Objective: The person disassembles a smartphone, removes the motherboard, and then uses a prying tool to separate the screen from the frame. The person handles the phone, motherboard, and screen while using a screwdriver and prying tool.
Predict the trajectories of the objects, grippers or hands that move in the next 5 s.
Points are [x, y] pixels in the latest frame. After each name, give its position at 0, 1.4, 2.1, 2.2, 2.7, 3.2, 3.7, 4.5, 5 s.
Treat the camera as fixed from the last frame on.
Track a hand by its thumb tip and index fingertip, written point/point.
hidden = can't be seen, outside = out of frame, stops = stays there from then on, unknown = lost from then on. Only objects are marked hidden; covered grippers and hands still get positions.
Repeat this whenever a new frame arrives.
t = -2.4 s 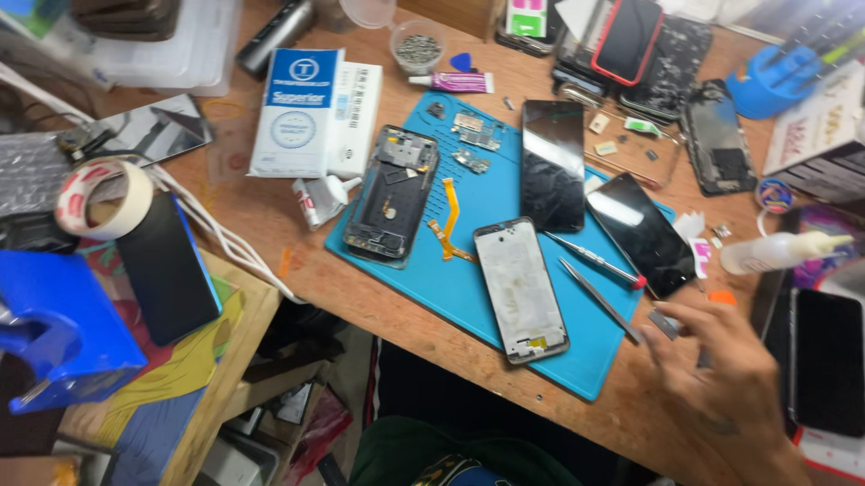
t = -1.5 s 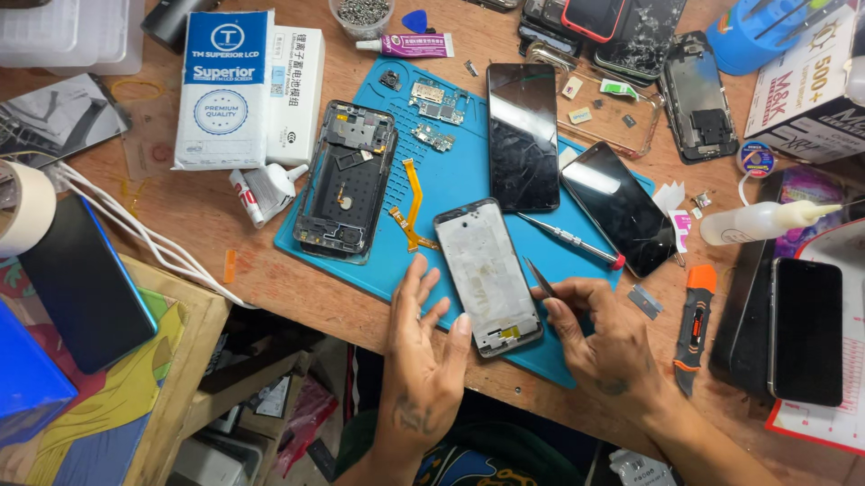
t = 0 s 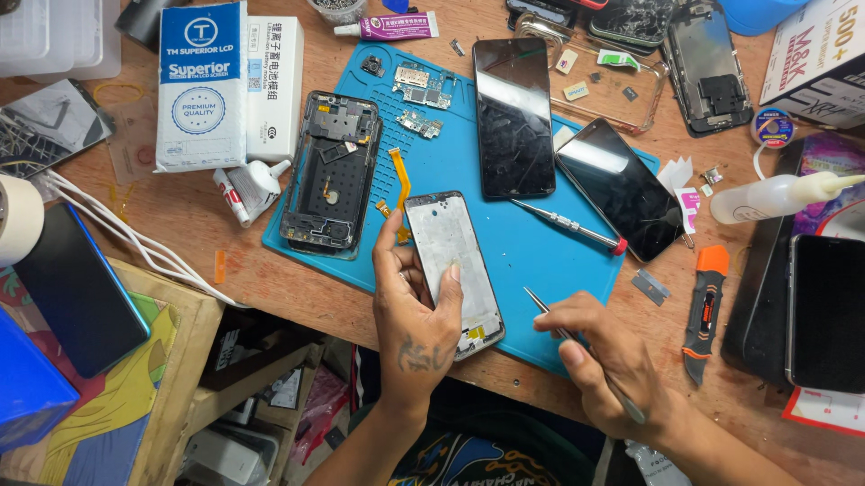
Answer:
metal tweezers: [584, 354] [563, 369] [572, 370] [574, 371] [572, 372] [567, 371] [563, 362] [560, 378] [556, 376]
left hand: [455, 268]/[399, 210] [453, 269]/[398, 211] [454, 273]/[393, 222] [454, 274]/[393, 223] [454, 274]/[395, 224] [452, 273]/[390, 225] [454, 274]/[390, 225] [462, 268]/[374, 211] [462, 269]/[378, 209]
right hand: [570, 343]/[553, 332] [542, 347]/[543, 342] [553, 347]/[553, 343] [556, 346]/[555, 344] [552, 347]/[555, 346] [547, 346]/[550, 344] [541, 336]/[544, 333] [539, 357]/[547, 356] [537, 352]/[546, 354]

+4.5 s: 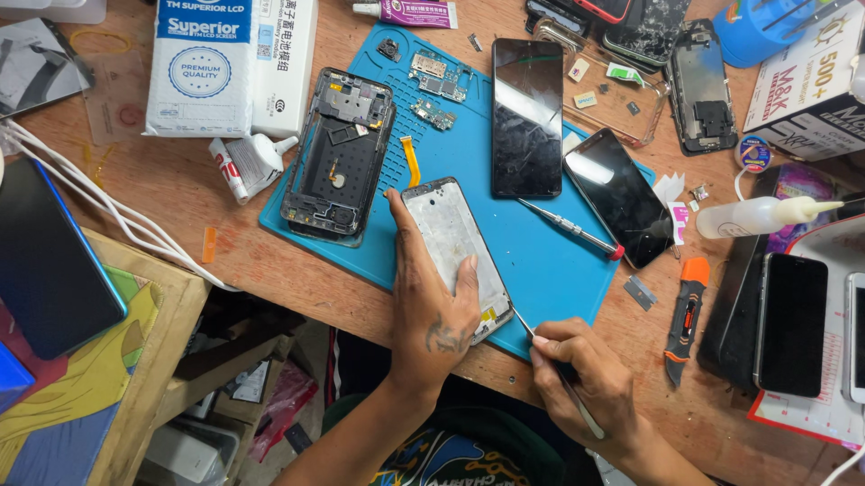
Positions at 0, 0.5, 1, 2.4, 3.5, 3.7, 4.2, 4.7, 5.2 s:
right hand: [537, 350]/[547, 350] [536, 345]/[546, 348] [532, 334]/[541, 338] [535, 346]/[546, 344] [533, 339]/[543, 339] stops

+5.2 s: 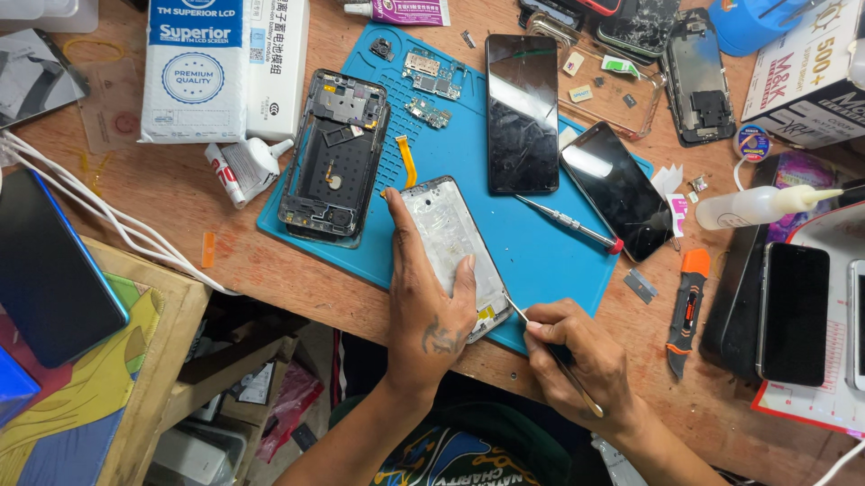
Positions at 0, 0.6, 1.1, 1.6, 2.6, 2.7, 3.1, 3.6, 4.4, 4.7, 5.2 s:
metal tweezers: [553, 355] [557, 362] [557, 360] [556, 360] [549, 352] [551, 357] [546, 351] [543, 346] [516, 287] [507, 278] [510, 277]
right hand: [529, 334]/[540, 332] [532, 336]/[542, 336] [532, 335]/[540, 334] [531, 334]/[540, 333] [528, 332]/[538, 328] [527, 333]/[536, 328] [526, 334]/[536, 327] [525, 328]/[532, 322] [496, 275]/[501, 263] [487, 262]/[492, 253] [495, 273]/[494, 255]

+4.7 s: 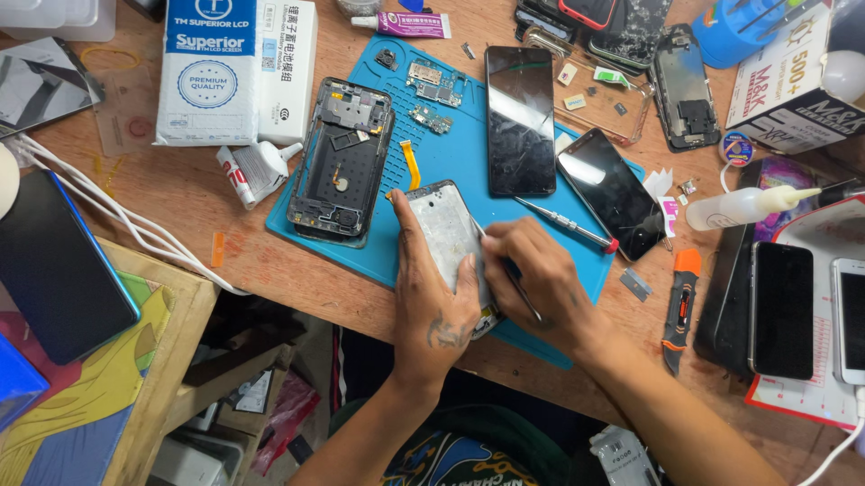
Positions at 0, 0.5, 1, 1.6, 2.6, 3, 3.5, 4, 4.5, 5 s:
metal tweezers: [507, 270] [509, 269] [510, 278] [554, 356] [560, 360] [557, 347] [547, 359] [554, 360] [543, 329] [555, 357]
right hand: [487, 256]/[492, 246] [495, 266]/[493, 248] [494, 268]/[494, 253] [533, 333]/[542, 330] [537, 337]/[548, 337] [532, 323]/[545, 325] [522, 337]/[533, 329] [526, 338]/[537, 331] [519, 312]/[527, 304] [534, 339]/[541, 333]

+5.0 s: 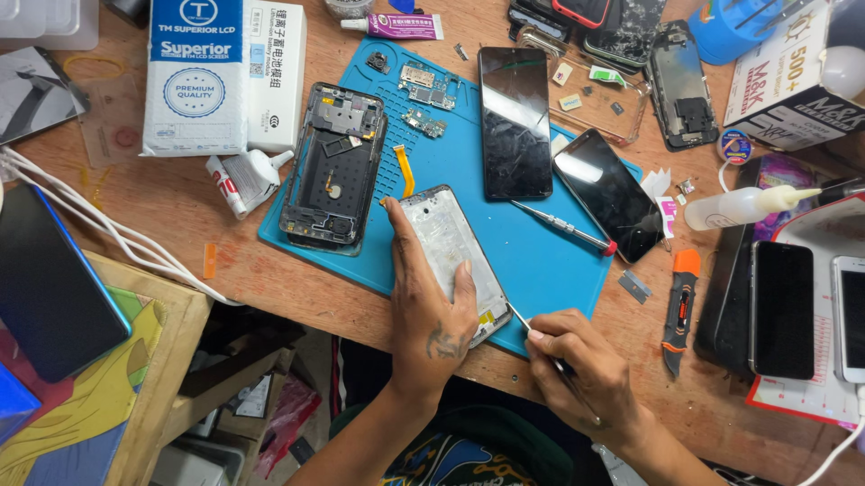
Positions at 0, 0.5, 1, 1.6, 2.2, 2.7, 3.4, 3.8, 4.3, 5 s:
metal tweezers: [553, 363] [547, 327] [551, 308] [537, 350] [552, 327] [554, 344] [561, 359] [562, 363] [562, 380] [563, 360]
left hand: [467, 263]/[383, 199] [463, 262]/[384, 200] [465, 265]/[383, 201] [458, 229]/[411, 204] [461, 260]/[407, 179] [459, 258]/[404, 180] stops
right hand: [531, 345]/[537, 339] [525, 311]/[530, 306] [520, 296]/[526, 293] [513, 329]/[518, 313] [529, 317]/[532, 304] [529, 331]/[533, 317] [539, 338]/[546, 334] [538, 339]/[544, 338] [541, 353]/[549, 352] [540, 335]/[549, 334]

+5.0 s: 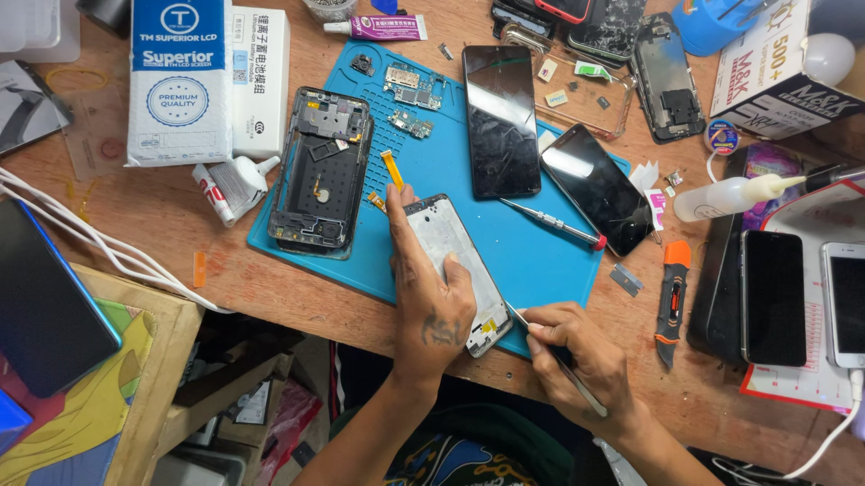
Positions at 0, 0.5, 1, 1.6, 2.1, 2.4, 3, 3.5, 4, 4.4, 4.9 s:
metal tweezers: [556, 359] [552, 358] [544, 329] [549, 343] [550, 343] [541, 326] [543, 325] [541, 335] [547, 346] [537, 308] [543, 338]
right hand: [532, 334]/[541, 333] [529, 335]/[538, 333] [521, 310]/[526, 305] [523, 318]/[532, 314] [527, 318]/[535, 318] [518, 309]/[522, 304] [521, 308]/[524, 300] [521, 315]/[530, 311] [524, 324]/[531, 319] [515, 293]/[516, 282] [521, 314]/[531, 315]

